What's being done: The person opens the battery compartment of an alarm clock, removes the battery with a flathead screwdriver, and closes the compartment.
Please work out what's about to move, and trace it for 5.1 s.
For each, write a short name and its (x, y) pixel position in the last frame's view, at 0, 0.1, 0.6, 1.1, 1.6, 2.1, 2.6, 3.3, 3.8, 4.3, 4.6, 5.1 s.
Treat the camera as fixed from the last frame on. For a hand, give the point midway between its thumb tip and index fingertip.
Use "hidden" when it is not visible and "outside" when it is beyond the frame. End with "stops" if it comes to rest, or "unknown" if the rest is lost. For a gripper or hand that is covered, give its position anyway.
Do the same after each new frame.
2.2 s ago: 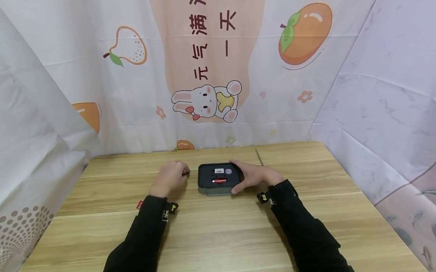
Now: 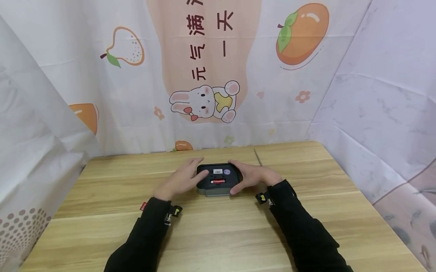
black and yellow flathead screwdriver: (261, 164) (261, 164) (261, 164) (261, 164) (261, 164) (264, 168) (263, 168) (264, 169) (263, 169) (266, 166) (266, 159) (262, 152)
left hand: (209, 166) (214, 169) (217, 181) (216, 181) unknown
right hand: (233, 176) (233, 176) (234, 176) (252, 167) (265, 170) (268, 176) (269, 177) (274, 181) (274, 180) (280, 176) (282, 168) (278, 158)

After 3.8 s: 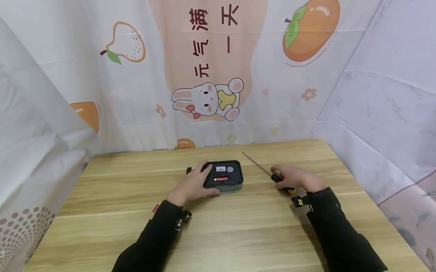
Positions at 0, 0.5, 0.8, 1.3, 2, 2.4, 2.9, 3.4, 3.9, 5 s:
black and yellow flathead screwdriver: (269, 174) (273, 171) (273, 164) (270, 157) (273, 168) (275, 165) (267, 163) (257, 164) (248, 161) (238, 165)
right hand: (278, 180) (284, 175) (286, 168) (283, 158) (285, 173) (290, 167) (289, 154) (278, 154) (265, 147) (251, 145)

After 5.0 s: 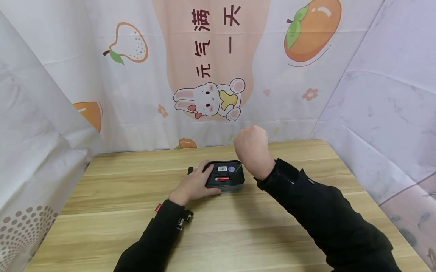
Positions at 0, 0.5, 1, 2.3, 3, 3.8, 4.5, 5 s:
black and yellow flathead screwdriver: (242, 164) (252, 161) (268, 172) (264, 167) (266, 169) (266, 169) (264, 161) (267, 165)
right hand: (253, 145) (266, 148) (282, 166) (280, 159) (281, 163) (281, 164) (277, 168) (277, 170)

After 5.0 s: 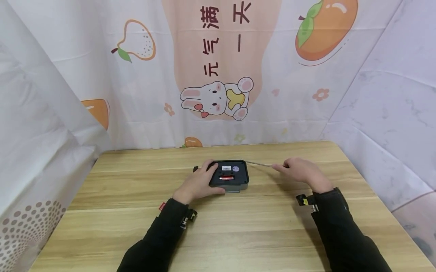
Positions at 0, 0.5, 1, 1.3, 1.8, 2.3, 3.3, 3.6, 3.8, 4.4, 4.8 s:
black and yellow flathead screwdriver: (274, 166) (273, 171) (262, 164) (246, 166) (267, 161) (274, 170) (274, 169) (271, 163) (270, 163) (274, 164) (274, 168)
right hand: (285, 172) (282, 170) (278, 153) (257, 152) (279, 155) (289, 169) (287, 169) (281, 166) (280, 169) (283, 170) (285, 174)

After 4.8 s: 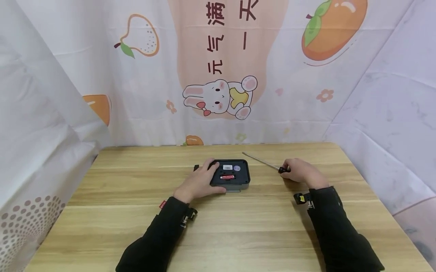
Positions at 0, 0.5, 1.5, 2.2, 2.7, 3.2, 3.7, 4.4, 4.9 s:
left hand: (227, 177) (227, 177) (227, 177) (227, 178) (231, 171) (239, 172) (240, 174) (238, 173) (237, 176)
right hand: (287, 175) (284, 173) (282, 169) (256, 152) (245, 160) stops

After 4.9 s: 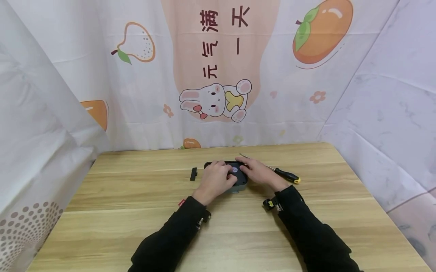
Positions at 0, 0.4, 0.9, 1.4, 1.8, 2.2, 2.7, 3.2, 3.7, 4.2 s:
red battery: hidden (227, 176) (224, 177) (225, 176) (225, 175) (222, 172) (214, 166) (204, 162) (191, 161) (185, 165)
left hand: (234, 177) (234, 179) (232, 177) (234, 176) (234, 176) (231, 173) (222, 166) (213, 161) (199, 159) (191, 164)

